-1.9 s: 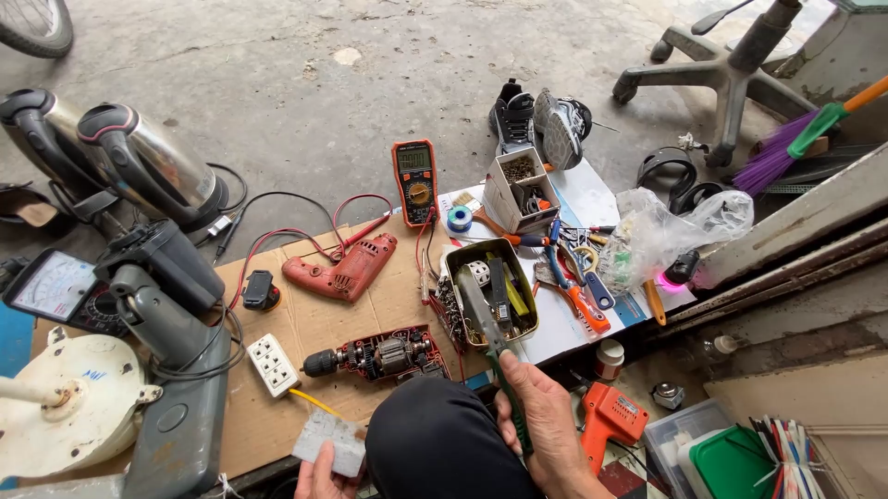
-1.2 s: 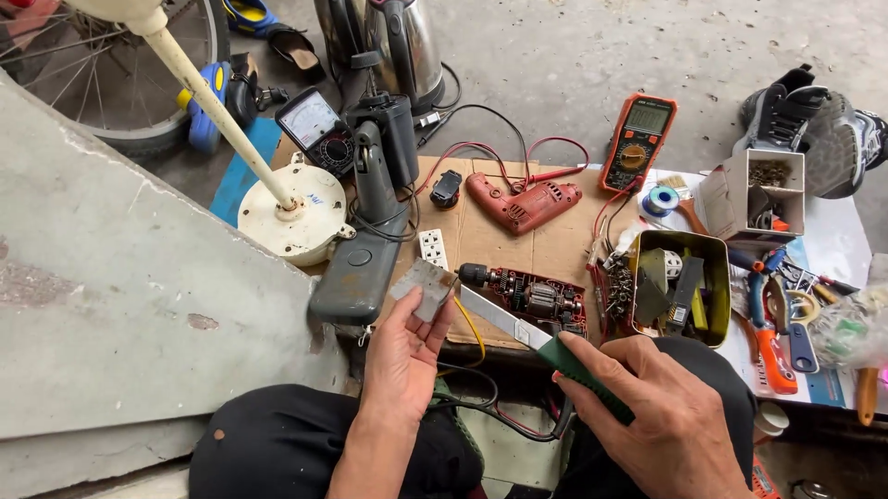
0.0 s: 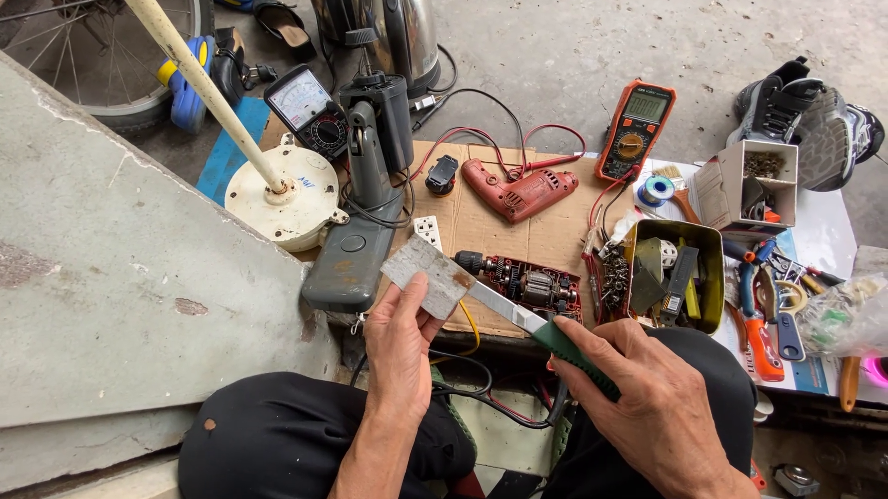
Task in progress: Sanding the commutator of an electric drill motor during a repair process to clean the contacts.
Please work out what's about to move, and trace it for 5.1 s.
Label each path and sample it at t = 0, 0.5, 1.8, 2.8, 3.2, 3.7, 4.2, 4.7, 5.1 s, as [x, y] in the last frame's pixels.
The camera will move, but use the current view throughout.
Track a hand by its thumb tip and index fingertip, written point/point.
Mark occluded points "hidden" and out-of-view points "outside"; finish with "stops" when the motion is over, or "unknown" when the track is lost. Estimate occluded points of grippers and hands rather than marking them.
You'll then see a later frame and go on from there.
green-handled utility knife: [542, 330] [538, 321] [537, 364] [539, 333] [540, 304] [580, 306] [659, 298] [662, 301] [644, 295]
grey and blue sandpaper piece marked 400: [427, 276] [452, 292] [419, 301] [451, 313] [479, 330] [503, 329] [602, 311] [616, 296] [598, 296]
left hand: [422, 278]/[428, 263] [449, 295]/[458, 277] [413, 304]/[423, 295] [446, 315]/[463, 315] [471, 329]/[492, 332] [498, 331]/[515, 331] [578, 295]/[601, 302] [599, 281]/[629, 304] [608, 295]/[608, 288]
right hand: [563, 364]/[559, 318] [549, 350]/[549, 305] [559, 398]/[554, 342] [555, 365]/[555, 316] [562, 344]/[561, 301] [544, 341]/[555, 331] [630, 331]/[629, 335] [638, 318]/[632, 320] [625, 313]/[616, 325]

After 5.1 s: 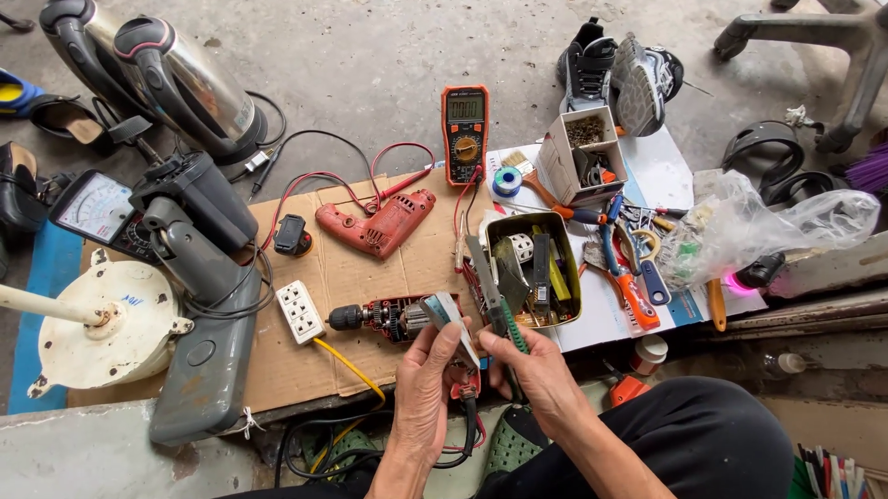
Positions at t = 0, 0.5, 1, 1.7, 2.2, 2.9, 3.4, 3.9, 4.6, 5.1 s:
green-handled utility knife: [498, 308] [517, 291] [533, 236] [495, 230] [570, 235] [593, 245] stops
grey and blue sandpaper piece marked 400: [452, 327] [463, 341] [422, 373] [415, 372] [420, 369] [429, 377] [418, 380] [411, 386] [407, 394] [394, 405]
grey and blue sandpaper piece: [436, 308] [478, 317] [518, 287] [510, 280] [504, 275] stops
left hand: [455, 328]/[463, 313] [490, 352]/[454, 325] [450, 353]/[423, 373] [425, 359]/[423, 358] [398, 367]/[388, 364] [413, 371]/[429, 358] [401, 370]/[411, 359] [395, 378]/[409, 364] [394, 379]/[402, 373] [379, 388]/[398, 381]
right hand: [482, 335]/[480, 347] [495, 322]/[502, 333] [534, 256]/[537, 264] [508, 250]/[513, 253] [552, 233]/[552, 245] [646, 342]/[621, 292] unknown

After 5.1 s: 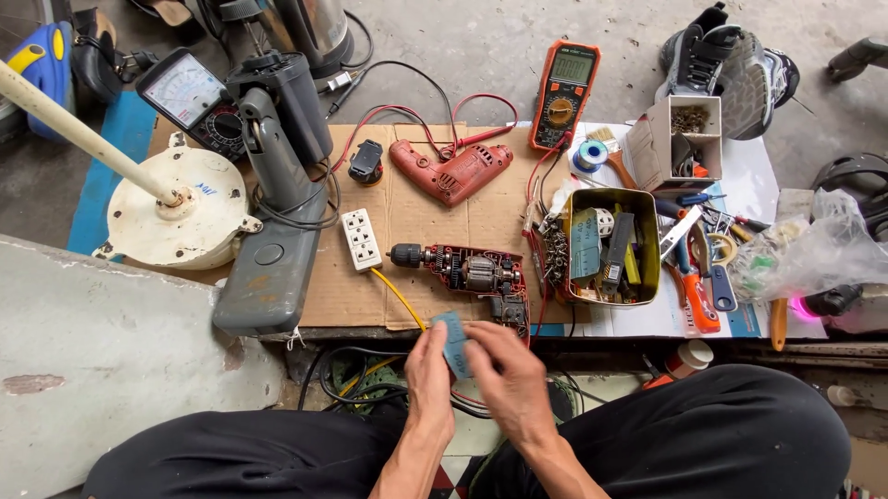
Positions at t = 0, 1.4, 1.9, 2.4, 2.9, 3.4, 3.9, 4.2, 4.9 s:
grey and blue sandpaper piece marked 400: [454, 344] [503, 339] [519, 329] [507, 332] [536, 342] [537, 312] [551, 316] [563, 306] [540, 302]
yellow-green tin of small parts: [612, 248] [612, 248] [612, 248] [612, 248] [612, 248] [612, 248] [612, 248] [611, 243] [622, 225]
left hand: [439, 325]/[455, 324] [492, 333]/[491, 328] [506, 353]/[518, 345] [485, 328]/[481, 328] [513, 336]/[505, 340] [499, 312]/[485, 308] [436, 257]/[431, 265] [462, 247]/[435, 267] [451, 270]/[433, 286]
right hand: [468, 350]/[461, 326] [520, 332]/[519, 331] [509, 338]/[524, 304] [540, 324]/[521, 321] [504, 324]/[504, 322] [510, 298]/[527, 312] [523, 290]/[557, 326] [545, 288]/[576, 314] [520, 298]/[542, 310]

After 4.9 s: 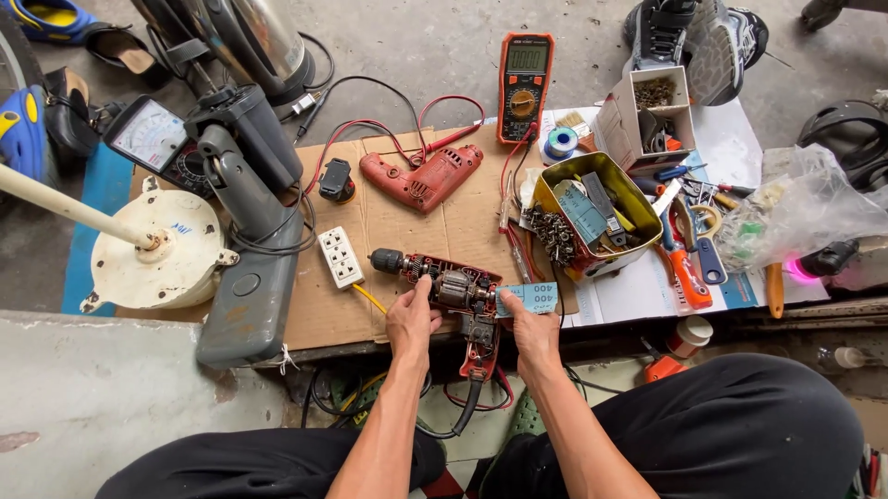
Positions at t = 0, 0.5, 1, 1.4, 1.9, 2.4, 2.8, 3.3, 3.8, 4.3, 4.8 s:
left hand: [430, 278]/[418, 295] [434, 273]/[423, 296] [441, 292]/[437, 318] [442, 292]/[437, 316] [442, 291]/[440, 317] [443, 290]/[440, 318] [446, 283]/[440, 317] [447, 288]/[441, 319] [449, 302]/[438, 316] [450, 300]/[439, 315] [447, 283]/[440, 315]
right hand: [506, 298]/[532, 306] [497, 293]/[524, 296] [517, 284]/[527, 292] [500, 289]/[513, 292] [492, 297]/[527, 298] [493, 298]/[517, 298] [492, 298]/[518, 302] [494, 299]/[521, 297] [491, 293]/[518, 297] stops

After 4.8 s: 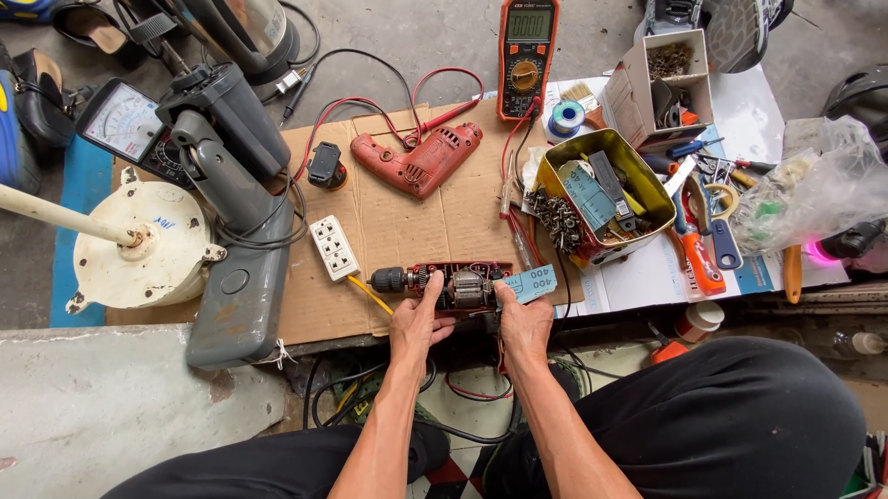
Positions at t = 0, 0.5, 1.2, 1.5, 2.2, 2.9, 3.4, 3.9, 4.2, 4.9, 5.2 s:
left hand: [444, 274]/[438, 305] [446, 268]/[437, 301] [447, 284]/[436, 304] [443, 268]/[433, 299] [453, 294]/[438, 306] [443, 273]/[438, 305] [445, 271]/[439, 302] [442, 265]/[427, 298] [444, 289]/[437, 305] [445, 269]/[432, 299] [447, 285]/[437, 306]
right hand: [493, 285]/[516, 288] [491, 285]/[514, 288] [490, 284]/[516, 291] [489, 281]/[520, 291] [491, 285]/[519, 287] [492, 286]/[515, 289] [489, 284]/[514, 292] [489, 283]/[511, 299] [495, 282]/[517, 296] [490, 281]/[508, 306] [485, 281]/[506, 300]

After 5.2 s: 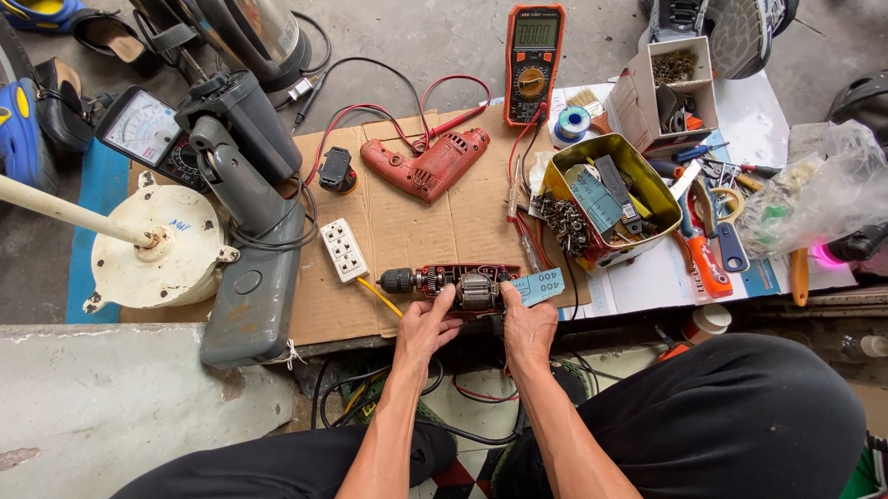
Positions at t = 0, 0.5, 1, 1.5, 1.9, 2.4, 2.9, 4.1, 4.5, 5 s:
right hand: [492, 283]/[512, 302] [491, 282]/[513, 301] [495, 286]/[517, 295] [496, 285]/[521, 288] stops

